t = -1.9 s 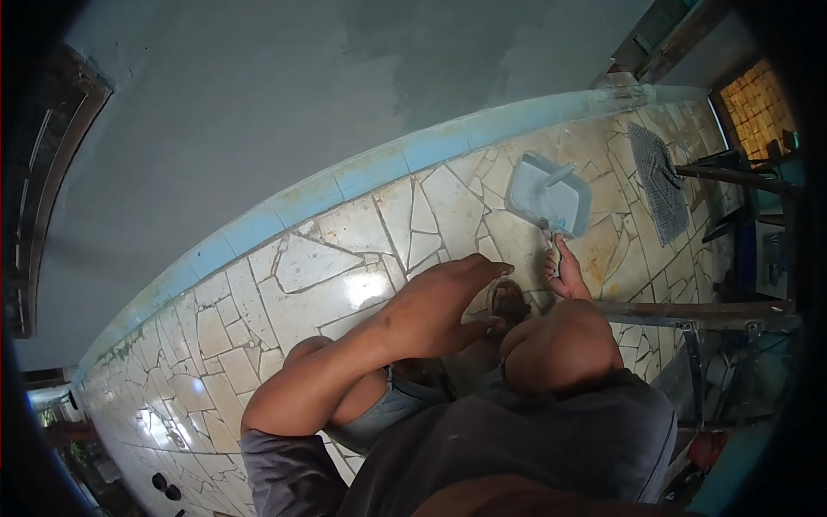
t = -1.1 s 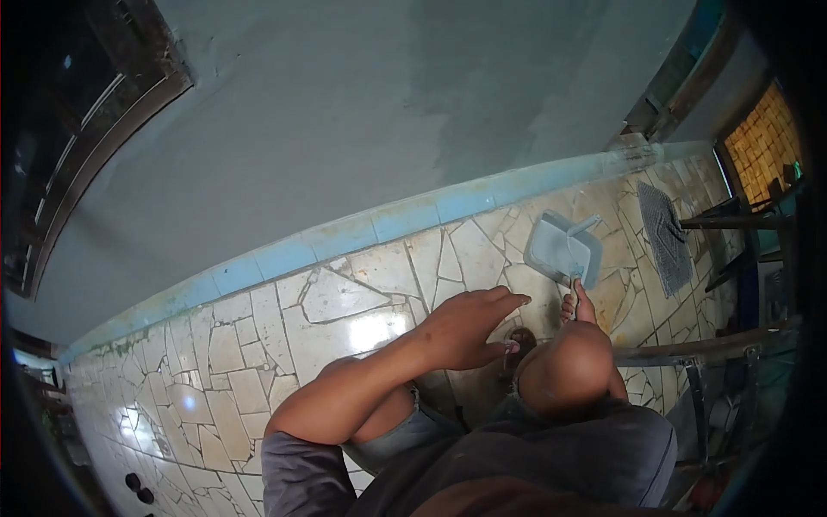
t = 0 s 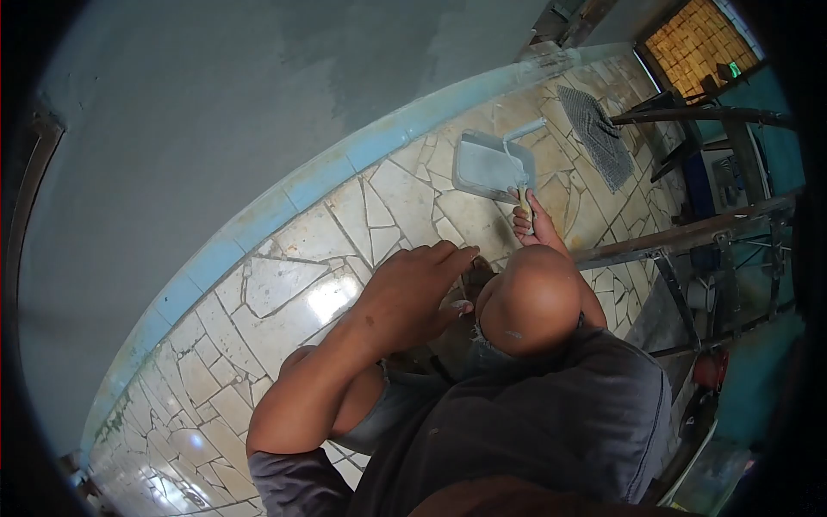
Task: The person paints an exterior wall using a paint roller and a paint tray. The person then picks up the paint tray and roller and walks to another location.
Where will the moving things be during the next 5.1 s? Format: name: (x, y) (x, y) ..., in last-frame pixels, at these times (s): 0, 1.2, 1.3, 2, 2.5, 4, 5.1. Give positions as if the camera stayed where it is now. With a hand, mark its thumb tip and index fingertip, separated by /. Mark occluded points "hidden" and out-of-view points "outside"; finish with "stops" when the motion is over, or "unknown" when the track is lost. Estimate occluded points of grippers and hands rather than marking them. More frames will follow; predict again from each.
small paint roller with yellow handle: (519, 168) (360, 158) (357, 155) (355, 135) (349, 91) (350, 45) (373, 134)
left hand: (461, 308)/(472, 251) (460, 222)/(444, 170) (461, 220)/(444, 168) (460, 219)/(446, 165) (461, 218)/(448, 165) (461, 210)/(448, 159) (464, 209)/(453, 160)
right hand: (529, 189)/(512, 191) (369, 175)/(377, 164) (368, 174)/(376, 163) (367, 157)/(373, 142) (359, 122)/(368, 105) (355, 86)/(365, 68) (386, 155)/(392, 143)

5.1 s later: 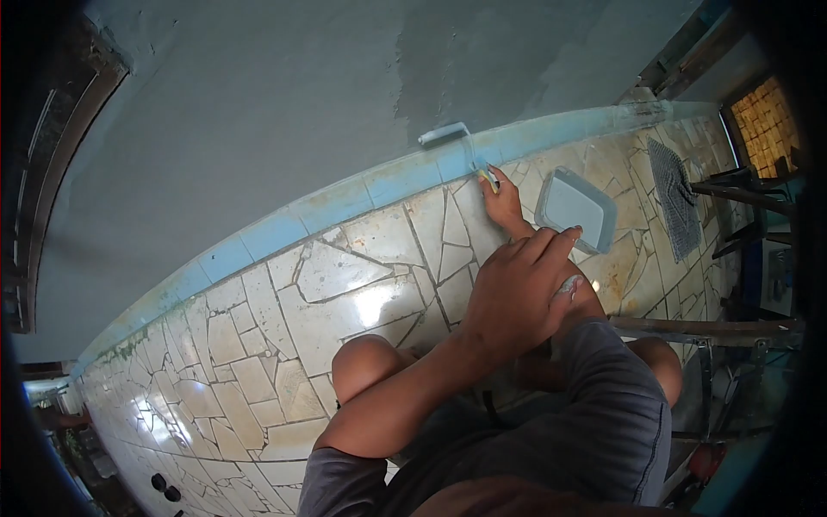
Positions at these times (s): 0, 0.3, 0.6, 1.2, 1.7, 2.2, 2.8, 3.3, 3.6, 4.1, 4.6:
small paint roller with yellow handle: (472, 150) (478, 131) (496, 61) (475, 110) (433, 67) (433, 89) (439, 13) (437, 54) (441, 5) outside outside
left hand: (571, 280)/(576, 227) (573, 281)/(579, 229) (575, 283)/(580, 230) (573, 280)/(579, 228) (569, 279)/(571, 222) (564, 281)/(567, 219) (566, 278)/(567, 220) (568, 274)/(565, 212) (579, 269)/(573, 200) (567, 252)/(545, 176) (573, 258)/(547, 184)
right hand: (481, 177)/(489, 164) (487, 162)/(495, 149) (500, 101)/(511, 86) (478, 146)/(489, 129) (438, 114)/(447, 86) (439, 133)/(448, 106) (441, 69)/(451, 41) (441, 105)/(450, 74) (448, 62)/(458, 28) outside outside

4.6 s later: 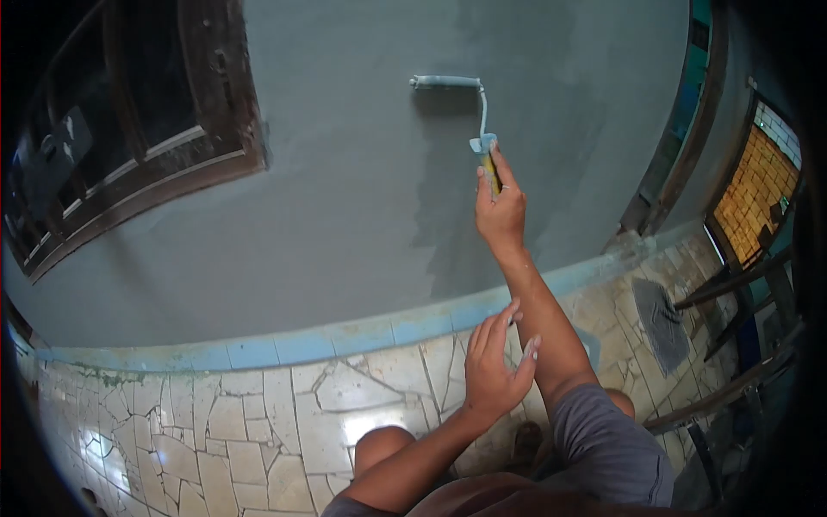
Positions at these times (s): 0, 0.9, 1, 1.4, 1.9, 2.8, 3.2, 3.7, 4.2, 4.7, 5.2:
small paint roller with yellow handle: (483, 128) (497, 6) outside (480, 127) (484, 171) (491, 157) (446, 199) (447, 170) (451, 154) (456, 139) (466, 10)
left hand: (536, 340)/(517, 300) (519, 333)/(497, 295) (518, 332)/(496, 294) (519, 335)/(495, 294) (517, 332)/(493, 293) (514, 334)/(491, 293) (516, 334)/(493, 295) (502, 328)/(471, 290) (500, 333)/(466, 293) (496, 332)/(457, 293) (497, 329)/(456, 293)
right hand: (485, 172)/(494, 145) (501, 51)/(511, 22) (503, 34)/(512, 7) (477, 173)/(489, 139) (484, 211)/(493, 186) (486, 198)/(498, 173) (446, 242)/(452, 212) (445, 218)/(453, 185) (448, 203)/(457, 170) (456, 184)/(465, 148) (467, 61)/(478, 28)

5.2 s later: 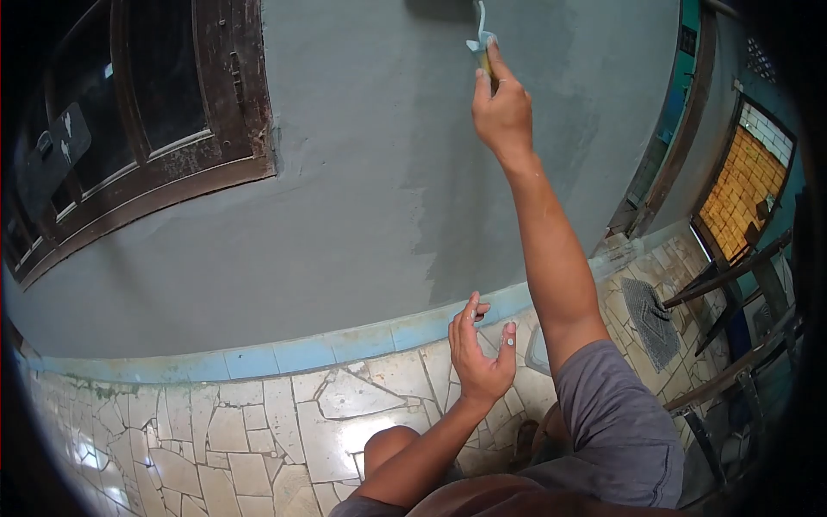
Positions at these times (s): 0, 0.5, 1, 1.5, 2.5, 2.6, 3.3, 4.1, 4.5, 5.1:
small paint roller with yellow handle: (482, 28) (480, 36) (474, 63) (451, 299) (449, 305) (450, 302) (448, 299) (450, 283) (449, 281) (450, 239)
left hand: (509, 326)/(471, 293) (511, 328)/(474, 295) (511, 332)/(475, 298) (527, 341)/(499, 302) (529, 338)/(509, 299) (529, 339)/(510, 299) (531, 340)/(509, 301) (529, 342)/(506, 302) stops
right hand: (481, 77)/(491, 46) (483, 83)/(492, 49) (473, 108)/(484, 75) (461, 318)/(470, 296) (459, 313)/(466, 297) (461, 314)/(467, 298) (450, 318)/(456, 302) (450, 308)/(454, 290) (449, 304)/(455, 287) (446, 274)/(453, 257)

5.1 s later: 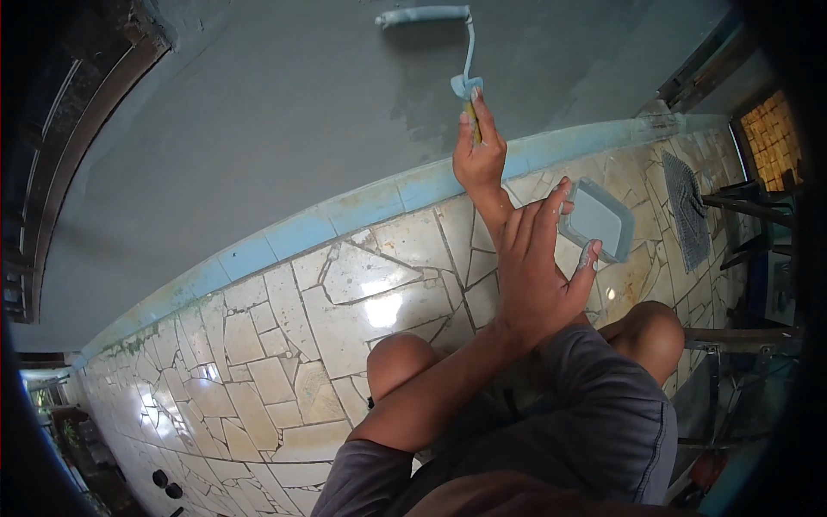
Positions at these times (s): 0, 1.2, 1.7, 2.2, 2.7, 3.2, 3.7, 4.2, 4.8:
small paint roller with yellow handle: (467, 70) (443, 97) (440, 45) outside outside outside hidden (508, 92) outside
left hand: (588, 246)/(563, 177) (583, 241)/(554, 176) (576, 234)/(538, 167) (582, 237)/(545, 168) (578, 242)/(532, 181) (580, 262)/(523, 198) (575, 265)/(516, 196) (590, 262)/(551, 198) (598, 244)/(565, 179)
right hand: (463, 121)/(473, 96) (444, 144)/(450, 116) (439, 105)/(448, 68) (436, 35)/outside (439, 23)/outside (443, 51)/(455, 5) unknown

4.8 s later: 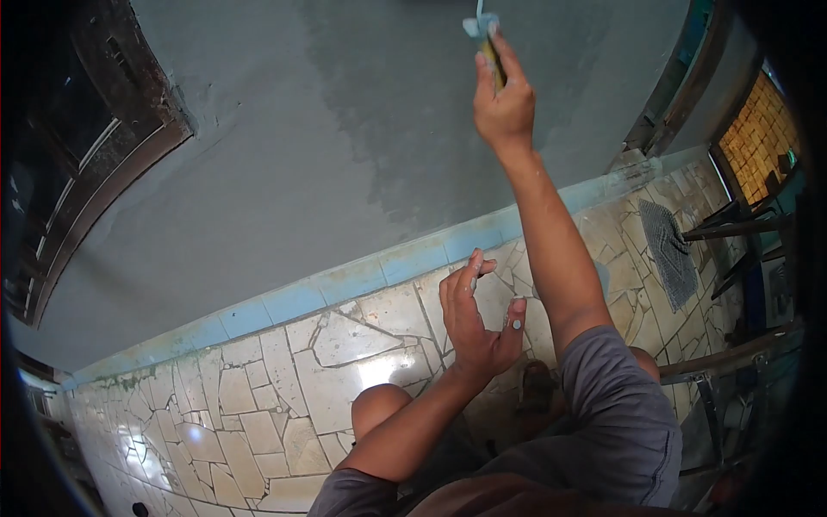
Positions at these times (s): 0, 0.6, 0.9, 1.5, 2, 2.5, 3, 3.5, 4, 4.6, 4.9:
small paint roller with yellow handle: (481, 18) (467, 118) (475, 31) (433, 119) (435, 135) (432, 83) (462, 169) (505, 152) (499, 192) (519, 128) (497, 190)
left hand: (515, 297)/(473, 249) (527, 306)/(488, 258) (523, 303)/(486, 255) (517, 288)/(493, 242) (501, 276)/(477, 237) (512, 280)/(487, 240) (513, 288)/(490, 248) (526, 294)/(518, 252) (536, 293)/(530, 249) stops
right hand: (481, 61)/(491, 32) (468, 163)/(475, 138) (470, 82)/(482, 52) (433, 165)/(441, 138) (436, 178)/(443, 153) (433, 133)/(440, 101) (459, 211)/(468, 188) (505, 186)/(513, 165) (502, 222)/(505, 204) (515, 154)/(527, 134) (498, 222)/(503, 203)

